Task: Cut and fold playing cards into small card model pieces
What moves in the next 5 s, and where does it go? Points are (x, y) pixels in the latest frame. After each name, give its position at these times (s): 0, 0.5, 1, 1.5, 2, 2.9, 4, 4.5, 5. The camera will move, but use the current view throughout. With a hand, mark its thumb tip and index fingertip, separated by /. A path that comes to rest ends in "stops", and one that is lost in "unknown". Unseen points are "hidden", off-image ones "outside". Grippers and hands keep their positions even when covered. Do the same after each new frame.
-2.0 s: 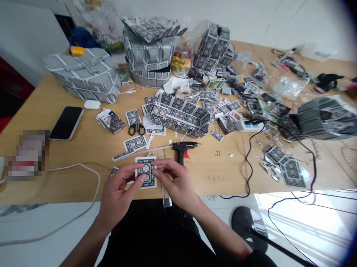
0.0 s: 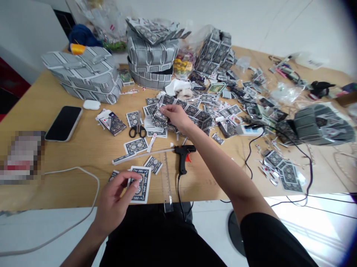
black-backed red diamond playing card: (139, 185) (139, 185) (138, 187) (138, 187) (137, 193) (151, 183) (152, 177) (153, 179) (153, 182)
left hand: (137, 180)/(138, 179) (136, 181)/(138, 180) (135, 183)/(137, 182) (134, 184)/(136, 182) (134, 188)/(134, 175) (147, 187)/(150, 178) (146, 185)/(153, 177) (146, 185)/(153, 178) (147, 183)/(151, 181)
right hand: (157, 108)/(160, 114) (156, 109)/(159, 112) (155, 111)/(158, 113) (156, 114)/(159, 113) (160, 118)/(162, 111) (153, 190)/(154, 179) (162, 188)/(150, 176) (162, 189)/(150, 178) (164, 185)/(154, 181)

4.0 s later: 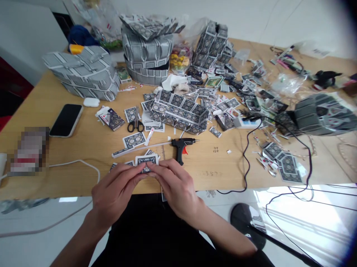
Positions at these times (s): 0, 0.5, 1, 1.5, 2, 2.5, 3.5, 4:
black-backed red diamond playing card: (147, 165) (147, 167) (148, 170) (148, 172) (147, 173) (148, 176) (149, 181) (149, 182)
left hand: (141, 173)/(147, 165) (141, 173)/(147, 166) (142, 171)/(145, 168) (143, 171)/(146, 170) (143, 168)/(145, 169) (144, 169)/(140, 165) (144, 174)/(148, 172) (145, 172)/(145, 171)
right hand: (156, 175)/(143, 163) (156, 175)/(143, 164) (157, 172)/(148, 168) (158, 173)/(148, 172) (156, 171)/(153, 173) (153, 174)/(156, 176) (151, 170)/(151, 175) (152, 168)/(156, 180)

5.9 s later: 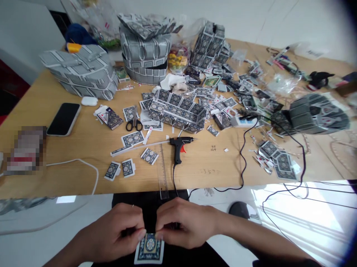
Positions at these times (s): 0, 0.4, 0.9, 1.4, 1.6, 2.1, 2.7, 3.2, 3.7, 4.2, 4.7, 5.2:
black-backed red diamond playing card: (150, 246) (149, 253) (152, 192) (148, 187) (148, 183) (146, 184) (137, 186) (135, 183) (136, 182) (139, 183) (145, 182) (144, 182)
folded black patterned card piece: (149, 156) (149, 156) (149, 156) (149, 156) (149, 156) (149, 156) (150, 158) (152, 156) (151, 160) (157, 159) (157, 166) (156, 167)
left hand: (142, 228)/(135, 238) (145, 247)/(129, 247) (143, 194)/(152, 188) (145, 193)/(145, 172) (145, 191)/(143, 172) (140, 189)/(141, 175) (131, 187)/(134, 176) (129, 186)/(131, 173) (129, 186)/(131, 172) (133, 190)/(133, 173) (139, 191)/(139, 171) (138, 190)/(138, 172)
right hand: (158, 244)/(162, 245) (160, 255)/(164, 255) (156, 191)/(153, 187) (147, 208)/(150, 182) (147, 204)/(151, 179) (149, 180)/(150, 168) (152, 160)/(148, 149) (151, 157)/(153, 155) (157, 161)/(152, 161) (157, 158)/(159, 154) (157, 162)/(157, 154) (156, 162)/(154, 154)

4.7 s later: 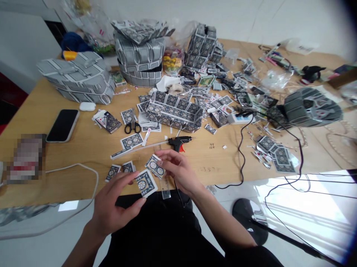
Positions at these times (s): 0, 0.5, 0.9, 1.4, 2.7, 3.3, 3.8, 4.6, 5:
folded black patterned card piece: (156, 166) (155, 167) (153, 172) (149, 175) (148, 181) (149, 183) (151, 187) stops
left hand: (140, 192)/(139, 173) (139, 192)/(138, 173) (139, 188)/(136, 171) (139, 187)/(131, 168) (136, 191)/(135, 171) (134, 194)/(135, 173) (137, 197)/(138, 178) stops
right hand: (155, 162)/(155, 155) (155, 163)/(152, 155) (154, 169)/(148, 158) (150, 175)/(147, 163) (153, 179)/(148, 169) (155, 183)/(144, 172) (153, 187)/(145, 176) (156, 188)/(145, 174) (157, 196)/(151, 194)

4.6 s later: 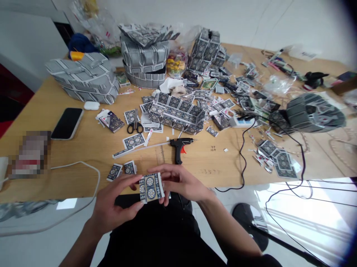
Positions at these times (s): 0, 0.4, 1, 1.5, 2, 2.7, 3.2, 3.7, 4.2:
black-backed red diamond playing card: (146, 189) (147, 190) (147, 190) (147, 190) (149, 188) (149, 186) (152, 185) (152, 190) (153, 193)
left hand: (138, 196)/(140, 177) (139, 196)/(142, 177) (141, 198)/(144, 178) (143, 201)/(143, 177) (145, 199)/(144, 175) (145, 198)/(142, 173) (151, 197)/(146, 170) (146, 195)/(151, 193) (148, 196)/(151, 195)
right hand: (158, 188)/(147, 174) (159, 196)/(152, 194) (157, 187)/(155, 194) (156, 182)/(158, 190) (157, 182)/(157, 191) (160, 173)/(159, 188) (154, 173)/(154, 184) (151, 178)/(150, 191) (154, 179)/(147, 184)

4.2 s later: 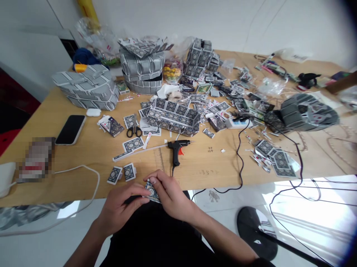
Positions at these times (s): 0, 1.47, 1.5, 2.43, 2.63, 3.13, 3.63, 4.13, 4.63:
black-backed red diamond playing card: (151, 192) (150, 181) (151, 185) (159, 163) (157, 164) (153, 161) (155, 161) (155, 160) (157, 164)
folded black patterned card piece: (153, 190) (145, 195) (143, 198) (150, 159) (148, 159) (140, 159) (142, 164) (145, 159) (148, 163)
left hand: (146, 196)/(149, 194) (140, 187)/(145, 192) (138, 187)/(144, 194) unknown
right hand: (151, 179)/(146, 184) (159, 187)/(155, 176) (162, 181)/(158, 172) (154, 177)/(154, 165) (152, 177)/(151, 166) (150, 178)/(147, 172) (151, 175)/(150, 173) (153, 172)/(151, 173) (150, 178)/(149, 179)

